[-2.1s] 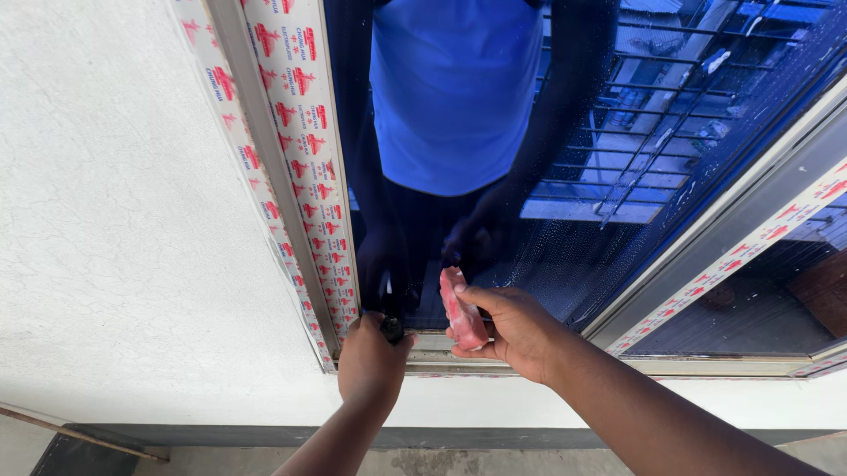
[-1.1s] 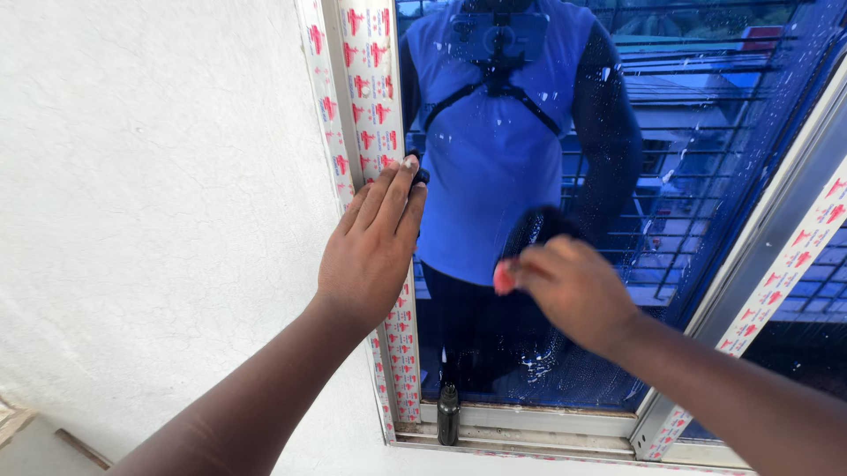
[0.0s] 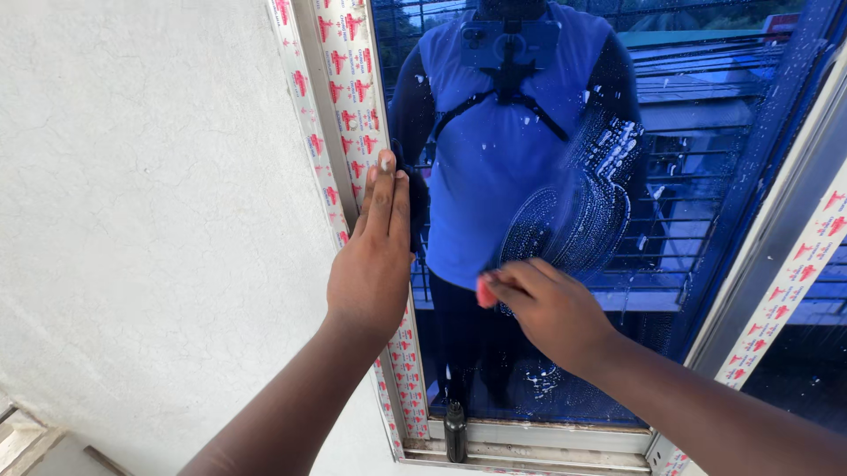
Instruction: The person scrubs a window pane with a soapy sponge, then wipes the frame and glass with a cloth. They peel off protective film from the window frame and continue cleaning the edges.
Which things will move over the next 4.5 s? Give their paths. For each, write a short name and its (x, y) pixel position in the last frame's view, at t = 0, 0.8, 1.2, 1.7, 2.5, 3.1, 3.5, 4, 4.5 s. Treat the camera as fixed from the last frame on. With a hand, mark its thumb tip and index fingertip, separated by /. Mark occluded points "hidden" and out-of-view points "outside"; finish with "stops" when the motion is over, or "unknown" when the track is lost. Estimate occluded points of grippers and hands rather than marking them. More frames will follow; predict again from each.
pink soapy sponge: (487, 291) (429, 229) (427, 219) (370, 125) (373, 67) (380, 88) outside outside outside
left hand: (388, 239)/(397, 170) (381, 236)/(391, 174) (376, 244)/(388, 170) (360, 241)/(359, 189) (360, 250)/(368, 197) (362, 210)/(362, 153) (355, 130)/(347, 59) (358, 114)/(346, 32) (346, 71)/outside
right hand: (490, 301)/(483, 295) (440, 240)/(441, 238) (438, 230)/(443, 228) (378, 125)/(375, 117) (382, 80)/(384, 84) (395, 95)/(384, 88) outside outside outside

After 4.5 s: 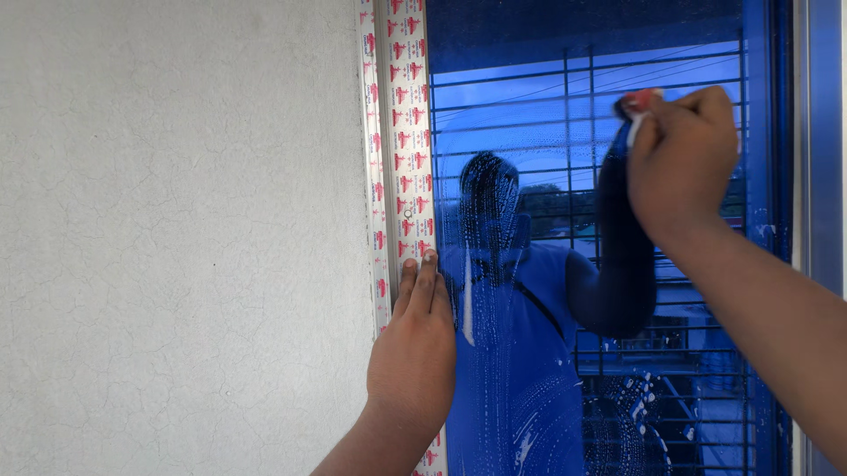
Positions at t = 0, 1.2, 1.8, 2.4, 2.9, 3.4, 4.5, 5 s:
pink soapy sponge: (641, 107) (741, 148) (587, 184) (603, 186) (597, 197) (556, 358) (506, 151) (609, 144)
left hand: (432, 329)/(435, 264) (419, 321)/(434, 272) (422, 333)/(426, 276) (424, 335)/(430, 277) (426, 332)/(429, 280) (428, 343)/(431, 290) (424, 339)/(429, 291) (429, 326)/(434, 278)
right hand: (648, 102)/(645, 104) (758, 148)/(742, 153) (603, 200)/(585, 204) (627, 195)/(602, 192) (612, 206)/(593, 206) (568, 368)/(554, 352) (520, 158)/(503, 155) (624, 158)/(612, 146)

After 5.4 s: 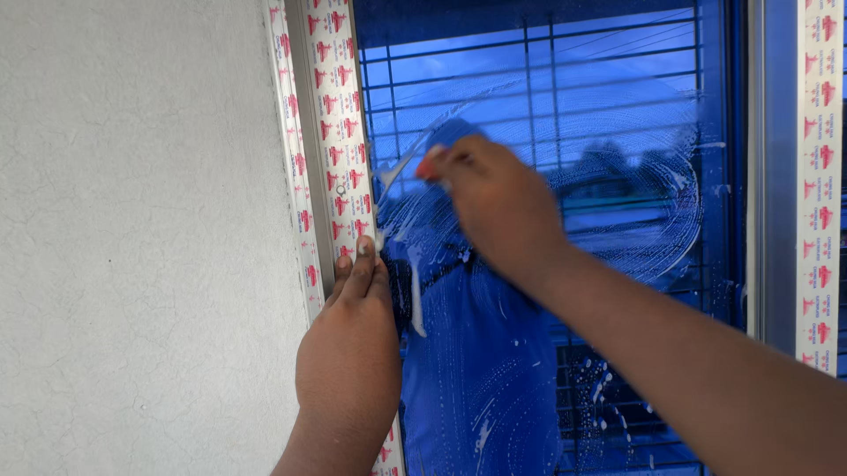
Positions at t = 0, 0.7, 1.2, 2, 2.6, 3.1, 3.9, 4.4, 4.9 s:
pink soapy sponge: (431, 165) (410, 315) (688, 313) (701, 400) (422, 467) outside (500, 423) (604, 442) outside
left hand: (369, 311)/(377, 256) (387, 322)/(386, 280) (381, 331)/(389, 284) (394, 351)/(399, 308) (387, 359)/(392, 314) (387, 369)/(399, 314) (385, 359)/(396, 320) (379, 367)/(390, 355) (379, 359)/(385, 346)
right hand: (446, 186)/(430, 176) (422, 338)/(405, 312) (698, 328)/(691, 295) (711, 399)/(723, 388) outside/(420, 469) outside/(714, 466) (520, 446)/(510, 438) (623, 443)/(615, 432) outside

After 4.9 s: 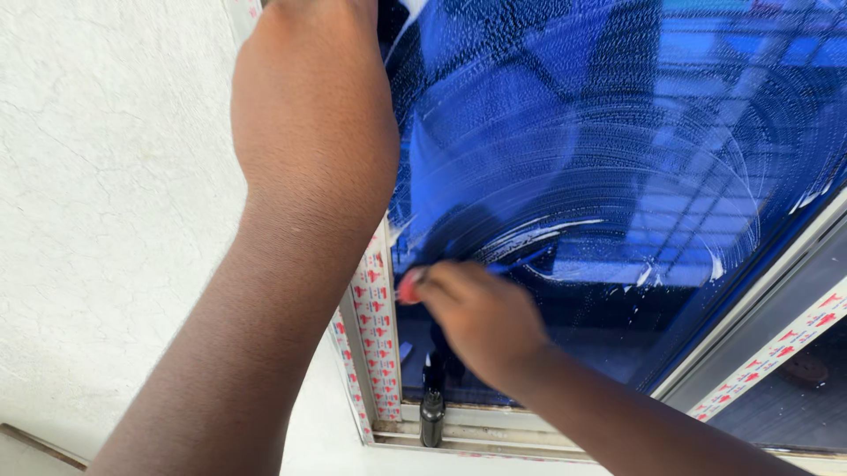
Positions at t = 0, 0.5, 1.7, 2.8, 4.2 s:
pink soapy sponge: (413, 286) (673, 317) (647, 333) (614, 351) (532, 337)
small black bottle: (431, 420) (431, 420) (431, 420) (431, 420) (442, 384)
left hand: (348, 34)/(361, 9) (341, 26)/(351, 4) (386, 278)/(389, 213) (372, 293)/(382, 234) (461, 397)/(438, 394)
right hand: (427, 298)/(417, 290) (683, 319)/(692, 307) (659, 330)/(654, 330) (616, 352)/(629, 343) (541, 335)/(546, 334)

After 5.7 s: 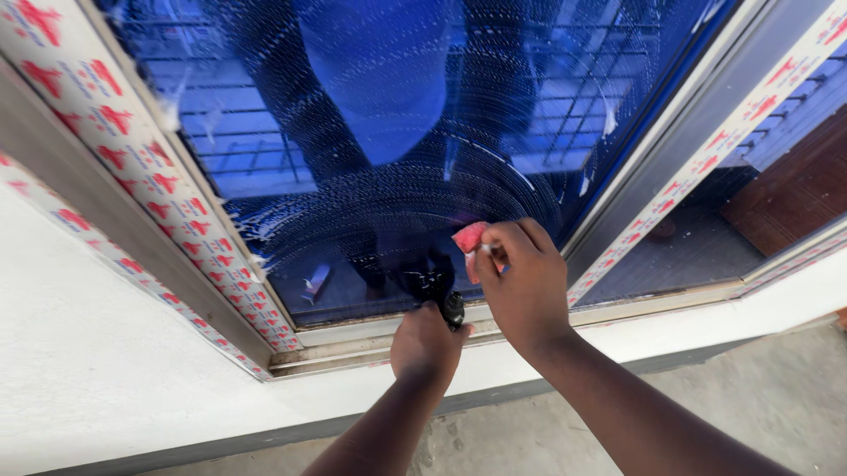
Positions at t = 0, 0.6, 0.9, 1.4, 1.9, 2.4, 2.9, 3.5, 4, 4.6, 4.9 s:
pink soapy sponge: (474, 249) (526, 239) (489, 210) (270, 248) (219, 156) (307, 286) (362, 314) (325, 315) (359, 316) (382, 315) (404, 260)
left hand: (474, 330)/(443, 323) (345, 306)/(298, 287) (262, 271)/(216, 241) (223, 310)/(217, 233) (231, 318)/(232, 241) (237, 300)/(220, 235) (255, 358)/(218, 247) (262, 336)/(216, 239) (285, 336)/(236, 239) (265, 338)/(229, 231) (263, 335)/(223, 233)
right hand: (482, 248)/(485, 244) (540, 238)/(547, 235) (497, 199)/(503, 202) (281, 266)/(281, 255) (230, 145)/(234, 130) (303, 309)/(303, 295) (364, 322)/(366, 323) (312, 281)/(305, 291) (351, 311)/(349, 309) (394, 306)/(386, 307) (414, 264)/(396, 263)

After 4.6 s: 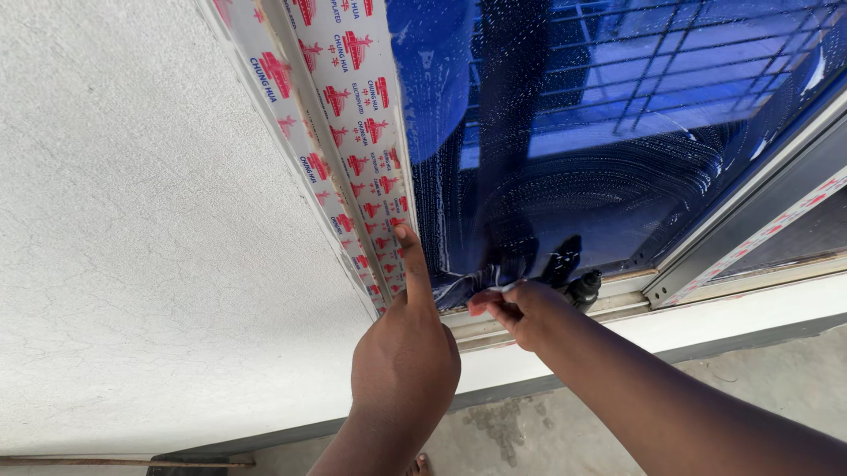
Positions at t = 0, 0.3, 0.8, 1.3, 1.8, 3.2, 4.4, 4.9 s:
pink soapy sponge: (490, 301) (522, 246) (493, 273) (487, 293) (517, 272) (554, 253) (545, 255) (566, 277)
small black bottle: (580, 294) (580, 294) (580, 294) (580, 294) hidden (441, 322) hidden hidden
left hand: (429, 326)/(390, 224) (428, 323)/(383, 227) (443, 327)/(409, 229) (444, 338)/(409, 239) (532, 341)/(512, 322) (457, 326)/(434, 336) (460, 253)/(432, 279) (473, 262)/(448, 298)
right hand: (501, 292)/(493, 293) (532, 249)/(513, 249) (508, 275)/(494, 272) (501, 286)/(486, 288) (535, 262)/(529, 262) (571, 250)/(565, 255) (562, 261)/(551, 259) (581, 277)/(581, 275)

